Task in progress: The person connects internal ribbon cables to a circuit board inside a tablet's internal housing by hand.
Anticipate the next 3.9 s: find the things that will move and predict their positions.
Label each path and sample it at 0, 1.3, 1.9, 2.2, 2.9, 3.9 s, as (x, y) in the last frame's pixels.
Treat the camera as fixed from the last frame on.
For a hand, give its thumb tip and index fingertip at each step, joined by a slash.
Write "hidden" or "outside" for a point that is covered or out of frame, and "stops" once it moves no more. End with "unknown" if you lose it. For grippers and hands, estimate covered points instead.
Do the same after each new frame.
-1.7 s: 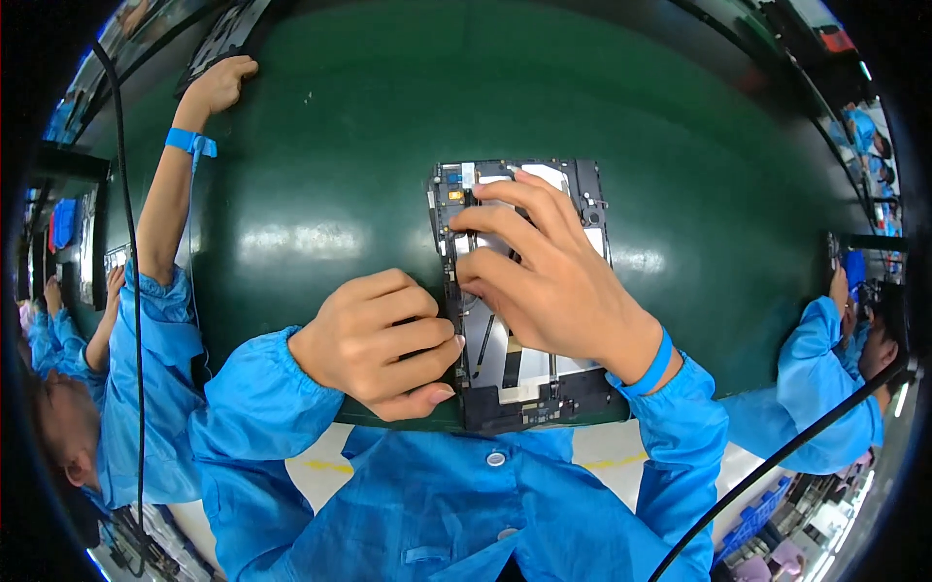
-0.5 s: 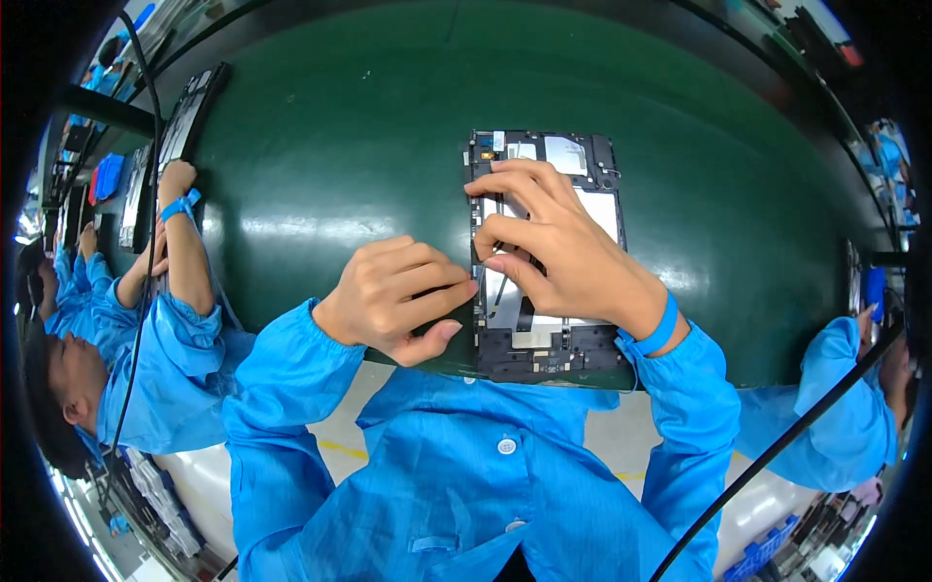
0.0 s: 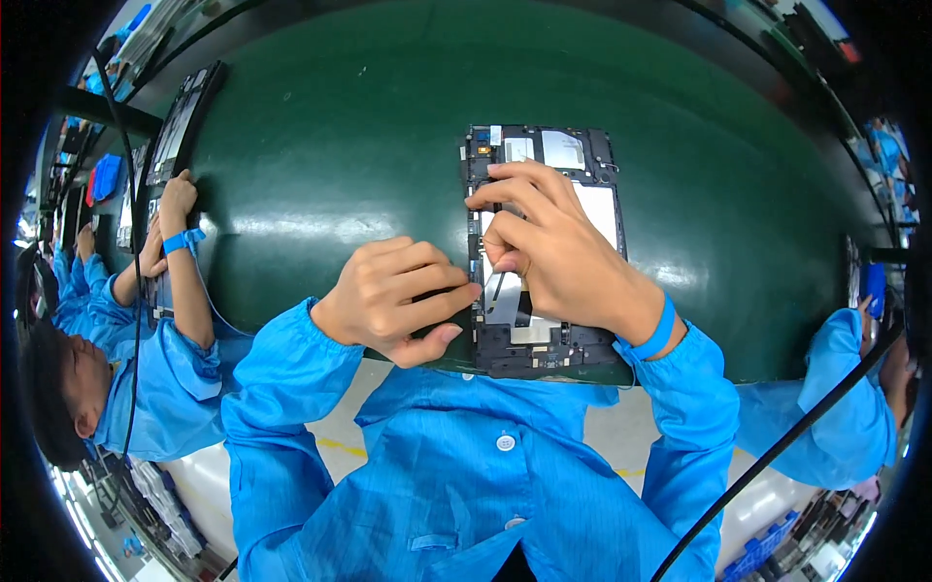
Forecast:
thin black curved ribbon cable: hidden (493, 241) (494, 239) (494, 238) (492, 237) (498, 222)
left hand: (449, 323)/(468, 288) (465, 298)/(471, 265) (467, 288)/(469, 253) (470, 289)/(470, 253) (458, 286)/(464, 257) (465, 258)/(474, 230)
right hand: (507, 258)/(504, 250) (516, 234)/(495, 222) (507, 230)/(492, 217) unknown

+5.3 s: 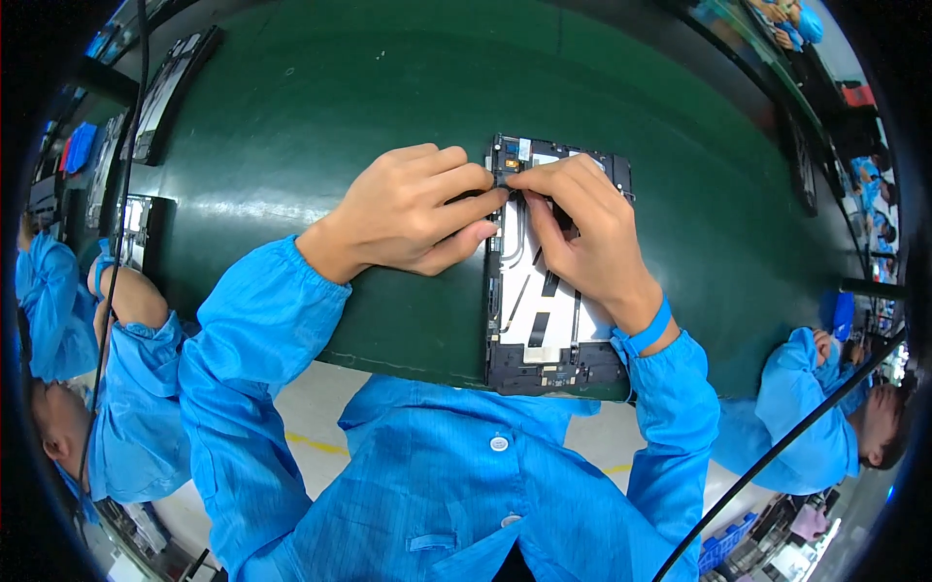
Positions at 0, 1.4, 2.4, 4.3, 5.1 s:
left hand: (479, 228)/(496, 195) (503, 317)/(527, 292) (458, 230)/(492, 217) (458, 221)/(499, 198) (470, 225)/(494, 196)
right hand: (534, 199)/(522, 182) (646, 160)/(640, 136) (530, 178)/(540, 170) (531, 182)/(546, 175) (538, 186)/(547, 176)

